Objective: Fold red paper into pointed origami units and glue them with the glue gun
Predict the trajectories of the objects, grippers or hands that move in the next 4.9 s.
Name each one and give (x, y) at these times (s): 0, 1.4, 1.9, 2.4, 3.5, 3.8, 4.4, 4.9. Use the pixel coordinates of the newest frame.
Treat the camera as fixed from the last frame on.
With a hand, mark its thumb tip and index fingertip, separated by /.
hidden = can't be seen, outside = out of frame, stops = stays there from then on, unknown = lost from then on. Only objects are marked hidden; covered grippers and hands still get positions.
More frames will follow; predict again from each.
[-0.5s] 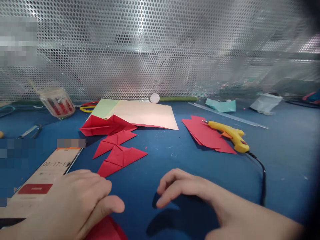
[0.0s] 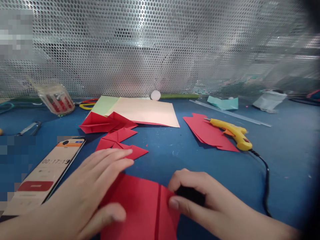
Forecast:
red paper sheet: (140, 208) (158, 217) (164, 222) (170, 221) stops
right hand: (161, 196)/(169, 209) (165, 192)/(157, 193) (163, 193)/(155, 192) (161, 199)/(166, 194) (165, 193)/(163, 196) (166, 195)/(166, 197) (167, 197)/(171, 199) (169, 199)/(175, 203)

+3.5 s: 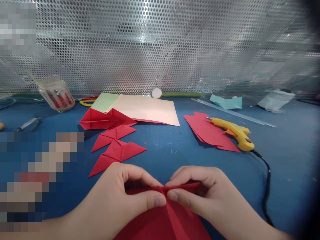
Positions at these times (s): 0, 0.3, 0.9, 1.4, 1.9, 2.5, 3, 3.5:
red paper sheet: (161, 219) (161, 220) (162, 219) (162, 220) (162, 217) (163, 222) (167, 223) (167, 223)
left hand: (167, 198)/(165, 197) (167, 195)/(164, 200) (169, 205)/(161, 202) (163, 204)/(154, 204) (167, 200)/(152, 203) (177, 203)/(161, 199) (175, 224)/(167, 218) (167, 203)/(161, 201)
right hand: (161, 191)/(158, 194) (161, 192)/(161, 195) (161, 194)/(166, 197) (163, 197)/(169, 201) (164, 192)/(168, 202) (161, 202)/(165, 207) (161, 204)/(163, 208) (162, 208)/(163, 207)

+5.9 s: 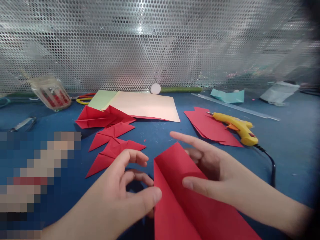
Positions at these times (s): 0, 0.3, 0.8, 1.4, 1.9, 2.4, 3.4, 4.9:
red paper sheet: (185, 203) (191, 200) (171, 220) (172, 232) (171, 222) (173, 214) (171, 168) (155, 190)
left hand: (160, 185)/(147, 167) (180, 176)/(169, 169) (176, 214)/(157, 206) (175, 221)/(155, 217) (165, 211)/(156, 206) (165, 201)/(153, 202) (169, 188)/(152, 165) (164, 228)/(173, 228)
right hand: (174, 178)/(165, 136) (181, 186)/(168, 149) (169, 218)/(159, 192) (160, 216)/(168, 213) (152, 184)/(161, 185) (163, 166)/(177, 176) unknown

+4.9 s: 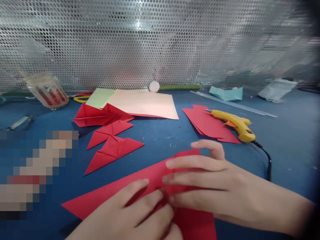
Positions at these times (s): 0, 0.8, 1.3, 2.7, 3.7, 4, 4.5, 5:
red paper sheet: (153, 187) (167, 186) (164, 198) (142, 185) (137, 182) (137, 180) stops
red paper strip: hidden hidden hidden (183, 187) (182, 178) stops
left hand: (161, 224)/(171, 223) (129, 183)/(158, 177) (158, 199)/(157, 184) (168, 230)/(159, 191) (176, 211)/(175, 172) (168, 215)/(164, 185) (180, 219)/(180, 181) (169, 217)/(170, 199)
right hand: (180, 199)/(168, 205) (171, 155)/(177, 171) (169, 162)/(180, 182) (174, 175)/(190, 192) (176, 178)/(197, 193) (176, 178)/(203, 191) (177, 178)/(205, 192) (179, 185)/(206, 193)

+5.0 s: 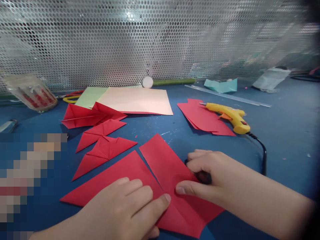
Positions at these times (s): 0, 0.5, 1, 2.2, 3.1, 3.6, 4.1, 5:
red paper sheet: (129, 181) (129, 182) (127, 182) (128, 183) (126, 184) (132, 188) (139, 193) (145, 194)
red paper strip: (178, 177) (177, 177) (179, 180) (178, 180) (182, 181) (184, 112) (194, 113) (195, 116)
left hand: (159, 223)/(163, 200) (159, 216)/(168, 206) (169, 231)/(176, 198) (157, 224)/(177, 215) (164, 229)/(191, 230) unknown
right hand: (174, 183)/(201, 190) (177, 194)/(202, 195) (182, 197)/(206, 196) (193, 204)/(222, 213) (201, 208)/(235, 224) (193, 119)/(207, 140) (203, 118)/(210, 114) unknown

